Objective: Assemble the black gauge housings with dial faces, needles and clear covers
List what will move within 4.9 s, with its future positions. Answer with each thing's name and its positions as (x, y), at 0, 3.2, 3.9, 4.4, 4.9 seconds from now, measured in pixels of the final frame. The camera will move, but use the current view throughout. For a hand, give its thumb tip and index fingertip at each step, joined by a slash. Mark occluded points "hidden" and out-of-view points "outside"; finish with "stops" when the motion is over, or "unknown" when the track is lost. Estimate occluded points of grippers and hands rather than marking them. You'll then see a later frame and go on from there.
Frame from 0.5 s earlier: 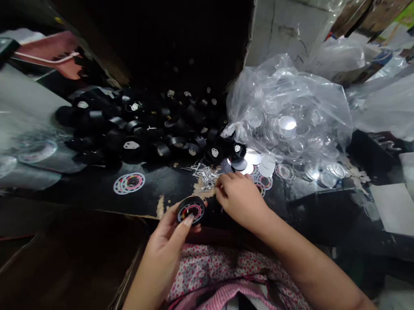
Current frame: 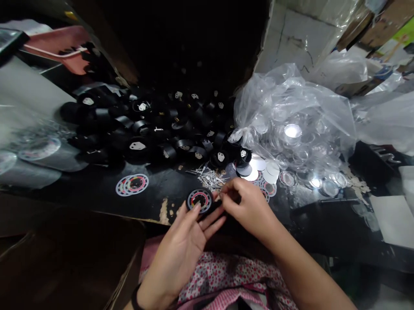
black gauge housing with dial face: (200, 202) (207, 248) (264, 208) stops
white gauge needle: (221, 194) hidden (263, 207) stops
thin metal rod tool: hidden hidden (339, 200) (287, 202) (318, 204)
left hand: (200, 201)/(203, 194) (216, 252)/(210, 229) (254, 203)/(265, 204) (258, 203)/(267, 204) (263, 203)/(268, 203)
right hand: (223, 193)/(222, 195) (269, 207)/(260, 206) (368, 191)/(357, 183) (309, 200)/(308, 206) unknown

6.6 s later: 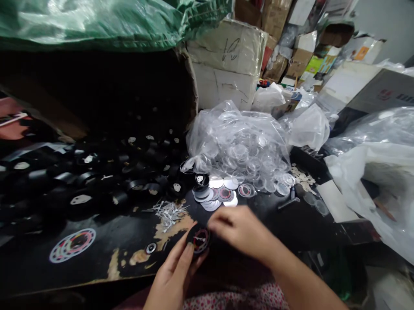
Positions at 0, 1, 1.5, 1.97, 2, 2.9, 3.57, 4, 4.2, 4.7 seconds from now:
black gauge housing with dial face: (199, 239) (202, 240) (152, 283) hidden hidden hidden hidden hidden hidden hidden
black gauge housing: (201, 181) (201, 181) (201, 181) (208, 179) (209, 182) (167, 235) (187, 239) (158, 256) (133, 261) (135, 251)
round printed dial face: hidden hidden hidden hidden hidden (189, 217) (186, 240) (156, 259) (130, 263) (131, 252)
clear round cover: (213, 221) (203, 242) (154, 287) hidden hidden hidden hidden hidden hidden hidden
left hand: (192, 236)/(192, 225) (202, 240)/(203, 219) (163, 281)/(162, 259) unknown
right hand: (215, 213)/(214, 215) (203, 214)/(207, 226) (176, 219)/(183, 231) (197, 190)/(204, 172) (194, 197)/(201, 177) (195, 208)/(192, 211) (187, 228)/(195, 228) (177, 232)/(176, 235) (165, 230)/(168, 229) (169, 227)/(173, 227)

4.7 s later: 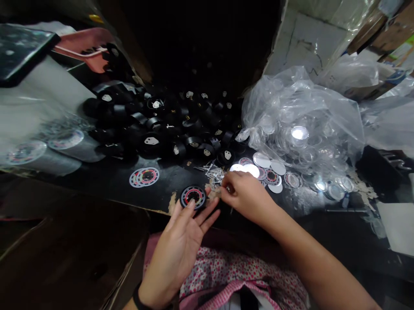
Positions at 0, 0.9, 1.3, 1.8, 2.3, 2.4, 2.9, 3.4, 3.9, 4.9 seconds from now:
black gauge housing: (193, 198) (225, 200) (239, 202) (240, 206) (244, 200) (261, 205) (271, 206) (269, 203) (276, 207) (263, 205)
round printed dial face: (193, 199) (218, 201) (235, 204) (234, 202) (233, 200) (252, 206) (262, 208) (263, 208) (264, 208) (252, 207)
white gauge needle: (221, 188) (237, 202) (238, 205) (236, 203) (233, 201) (251, 205) (255, 205) (259, 206) (263, 207) (252, 206)
left hand: (198, 195)/(199, 186) (218, 198)/(223, 192) (235, 204)/(232, 190) (241, 212)/(237, 201) (238, 201)/(240, 194) (245, 200)/(251, 198) (260, 203)/(264, 204) (261, 203)/(265, 203) (257, 202)/(260, 198) (252, 205)/(243, 194)
right hand: (221, 189)/(222, 190) (241, 203)/(244, 205) (242, 206)/(244, 211) (243, 211)/(245, 220) (337, 202)/(332, 207) (370, 199)/(360, 195) (287, 199)/(283, 210) (279, 205)/(279, 218) (358, 200)/(352, 199) (288, 185)/(290, 178)

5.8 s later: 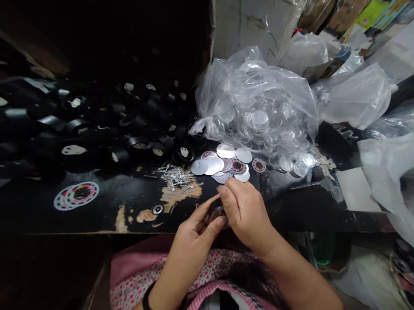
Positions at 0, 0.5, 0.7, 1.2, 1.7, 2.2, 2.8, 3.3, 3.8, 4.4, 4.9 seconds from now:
black gauge housing: (219, 213) (219, 214) (201, 230) hidden hidden hidden hidden hidden hidden hidden hidden
black gauge housing: hidden hidden hidden (155, 150) (194, 205) (172, 214) (187, 196) (193, 210) (166, 209) (160, 195) (186, 202)
round printed dial face: (199, 167) (199, 167) (199, 167) (199, 167) (199, 167) (206, 164) (192, 195) (194, 212) (168, 211) (161, 196) (190, 204)
clear round cover: (219, 214) (221, 216) (203, 232) hidden hidden hidden hidden hidden hidden hidden hidden
left hand: (225, 210)/(223, 193) (230, 211)/(230, 195) (196, 232)/(197, 216) (170, 175)/(174, 151) (196, 211)/(194, 188) (162, 209)/(176, 198) (183, 198)/(187, 185) (194, 213)/(194, 196) (164, 208)/(169, 198) (167, 195)/(169, 182) (195, 205)/(191, 194)
right hand: (220, 185)/(224, 201) (222, 186)/(229, 205) (222, 190)/(223, 200) (198, 202)/(199, 211) (189, 205)/(189, 199) (200, 167)/(197, 164) (197, 190)/(198, 189) (195, 205)/(205, 199) (198, 183)/(201, 183) (189, 201)/(193, 206) (199, 204)/(203, 214)

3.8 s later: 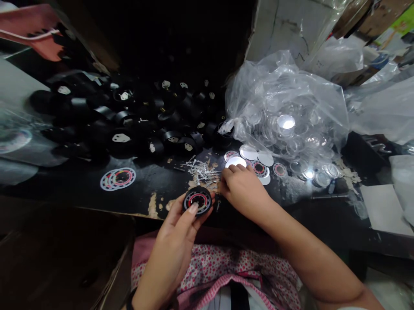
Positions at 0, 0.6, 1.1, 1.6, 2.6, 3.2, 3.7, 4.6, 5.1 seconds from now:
black gauge housing: (198, 201) (194, 188) (217, 197) (219, 197) (246, 198) (243, 200) (237, 196) (236, 187) (243, 202)
round printed dial face: (198, 203) (194, 188) (219, 200) (219, 199) hidden (243, 201) (240, 196) (236, 188) hidden
white gauge needle: hidden (217, 196) (221, 201) (220, 198) hidden (243, 200) (240, 195) (236, 187) hidden
thin metal rod tool: (330, 195) (330, 195) (330, 195) hidden hidden (317, 196) (328, 196) stops
clear round cover: hidden hidden hidden hidden hidden hidden hidden (263, 155) (244, 203)
left hand: (197, 200)/(199, 191) (201, 189)/(201, 177) (225, 201)/(220, 190) (223, 197)/(220, 187) (249, 200)/(253, 203) (237, 194)/(241, 192) (239, 195)/(237, 186) (229, 183)/(236, 184) (248, 203)/(245, 182)
right hand: (223, 180)/(224, 181) (221, 197)/(223, 202) (228, 200)/(231, 210) (301, 191)/(300, 194) (262, 209)/(266, 228) (338, 189)/(330, 188) (243, 196)/(242, 200) (269, 157)/(262, 147) (248, 172)/(248, 192)

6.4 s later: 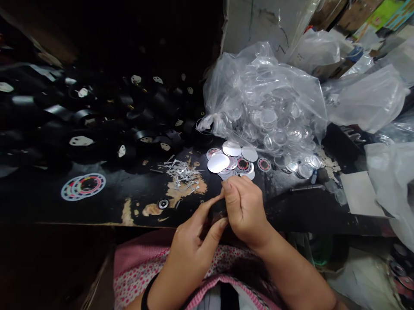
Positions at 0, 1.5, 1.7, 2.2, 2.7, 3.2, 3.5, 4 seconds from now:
black gauge housing: hidden (187, 209) (181, 206) (175, 190) (204, 196) (203, 206) (174, 215) (168, 199)
round printed dial face: hidden (216, 161) (213, 164) (209, 180) (203, 198) (201, 207) (171, 216) (162, 201)
left hand: (226, 217)/(225, 196) (184, 210)/(184, 198) (177, 205)/(179, 191) (162, 182)/(183, 177) (196, 198)/(201, 183) (205, 208)/(206, 192) (178, 218)/(179, 204) (162, 202)/(168, 190)
right hand: (225, 182)/(225, 203) (188, 202)/(187, 200) (211, 172)/(213, 158) (217, 173)/(212, 176) (206, 189)/(212, 192) (207, 201)/(216, 197) (199, 199)/(198, 199) (190, 196)/(195, 197)

